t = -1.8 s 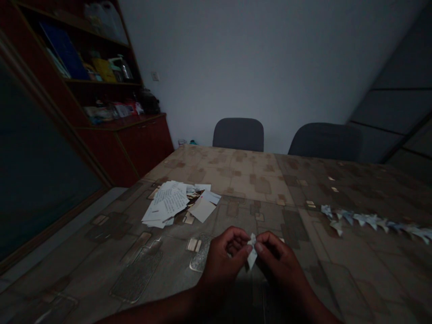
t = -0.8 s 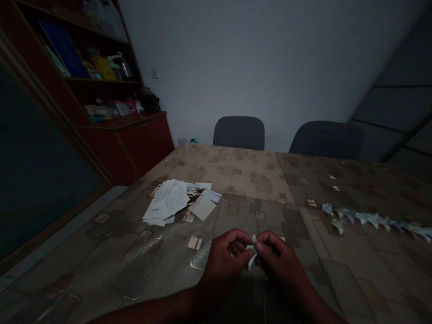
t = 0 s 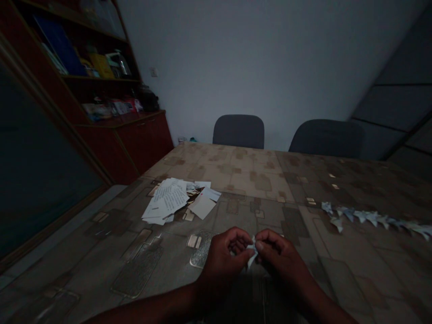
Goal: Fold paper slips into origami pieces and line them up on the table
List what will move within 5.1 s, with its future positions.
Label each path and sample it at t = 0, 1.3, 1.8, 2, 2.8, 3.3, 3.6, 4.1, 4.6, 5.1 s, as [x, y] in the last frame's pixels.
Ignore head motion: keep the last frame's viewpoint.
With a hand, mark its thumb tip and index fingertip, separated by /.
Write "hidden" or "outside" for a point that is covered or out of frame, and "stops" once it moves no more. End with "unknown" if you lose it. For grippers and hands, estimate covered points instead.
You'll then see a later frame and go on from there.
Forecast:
white folded origami paper: [252, 251] [254, 254] [254, 255] [257, 255] [257, 253] [252, 241] [253, 242] [253, 242] [249, 235] [246, 234]
left hand: [254, 250]/[252, 247] [252, 256]/[249, 250] [256, 256]/[248, 246] [254, 263]/[253, 249] [260, 255]/[253, 261] [253, 240]/[249, 251] [255, 239]/[249, 248] [253, 240]/[249, 246] [248, 234]/[242, 241] [250, 231]/[243, 240]
right hand: [254, 243]/[257, 248] [257, 239]/[259, 249] [252, 247]/[257, 251] [257, 238]/[263, 253] [257, 237]/[263, 254] [254, 241]/[257, 251] [256, 239]/[257, 252] [256, 240]/[258, 253] [250, 245]/[256, 258] [253, 243]/[256, 261]

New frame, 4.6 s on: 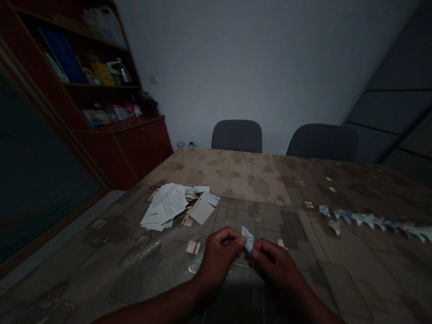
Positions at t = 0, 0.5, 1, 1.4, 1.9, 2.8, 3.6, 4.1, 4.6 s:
white folded origami paper: [248, 239] [244, 239] [242, 237] [253, 260] [256, 265] [257, 263] [254, 258] stops
left hand: [247, 238]/[241, 246] [248, 236]/[242, 245] [244, 233]/[239, 242] [256, 254]/[248, 262] [256, 265]/[251, 267] [262, 262]/[250, 264] [255, 246]/[250, 253] [255, 247]/[249, 253] [254, 249]/[250, 254]
right hand: [249, 249]/[255, 263] [252, 247]/[255, 266] [250, 251]/[258, 264] [253, 247]/[254, 253] [255, 242]/[262, 260] [255, 242]/[262, 259] [255, 243]/[256, 255] [255, 246]/[256, 254] [252, 248]/[257, 254]

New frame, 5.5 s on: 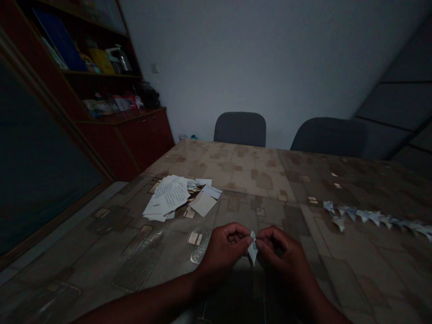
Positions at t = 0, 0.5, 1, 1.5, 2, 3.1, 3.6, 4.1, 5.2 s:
white folded origami paper: [253, 248] [253, 250] [254, 253] [255, 254] [257, 249] [252, 240] [252, 236] [252, 239] [254, 235]
left hand: [254, 239]/[251, 240] [255, 240]/[251, 243] [255, 242]/[252, 245] [257, 247]/[252, 246] [257, 247]/[254, 248] [253, 238]/[249, 242] [255, 240]/[252, 235] [255, 238]/[252, 243] [254, 236]/[255, 237]

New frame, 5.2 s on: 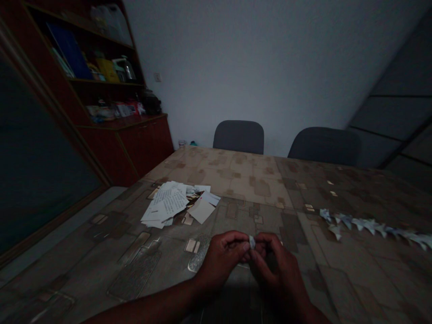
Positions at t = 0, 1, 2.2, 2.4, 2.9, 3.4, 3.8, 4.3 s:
left hand: [252, 243]/[253, 245] [249, 244]/[247, 248] [256, 248]/[250, 245] [253, 243]/[249, 246] [251, 241]/[249, 245] [245, 233]/[248, 234] [255, 248]/[250, 243] [251, 245]/[246, 237]
right hand: [255, 252]/[254, 246] [251, 254]/[248, 248] [259, 250]/[259, 254] [259, 250]/[259, 255] [257, 248]/[259, 254] [256, 246]/[256, 252] [263, 241]/[260, 240] [256, 242]/[255, 251]

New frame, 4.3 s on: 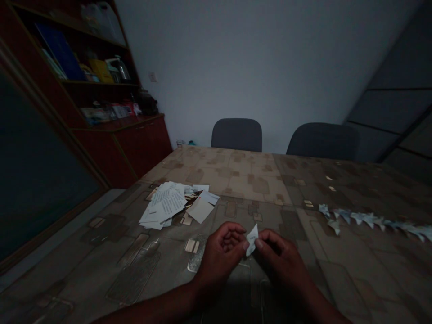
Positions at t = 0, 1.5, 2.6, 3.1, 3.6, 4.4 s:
left hand: [250, 243]/[245, 235] [254, 242]/[246, 248] [246, 240]/[243, 235] [246, 240]/[247, 239] [247, 246]/[249, 242] [246, 242]/[247, 239]
right hand: [256, 240]/[255, 249] [256, 249]/[255, 243] [256, 246]/[248, 238] [254, 247]/[247, 240] [255, 242]/[250, 238] [257, 247]/[249, 243]

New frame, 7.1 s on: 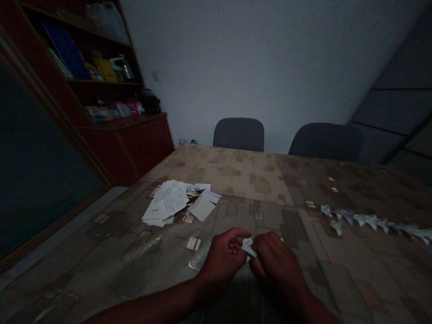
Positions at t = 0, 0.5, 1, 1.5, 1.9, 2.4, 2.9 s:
white folded origami paper: [248, 248] [250, 249] [253, 251] [251, 253] [252, 254] [253, 254] [256, 254]
left hand: [246, 254]/[251, 238] [253, 258]/[257, 245] [249, 239]/[250, 233] [252, 248]/[248, 229] [250, 250]/[249, 233] [250, 248]/[250, 242] [258, 253]/[255, 246]
right hand: [257, 250]/[251, 254] [259, 249]/[254, 256] [259, 251]/[254, 251] [257, 249]/[250, 248] [254, 252]/[250, 249] [259, 256]/[254, 253] [263, 253]/[261, 255]

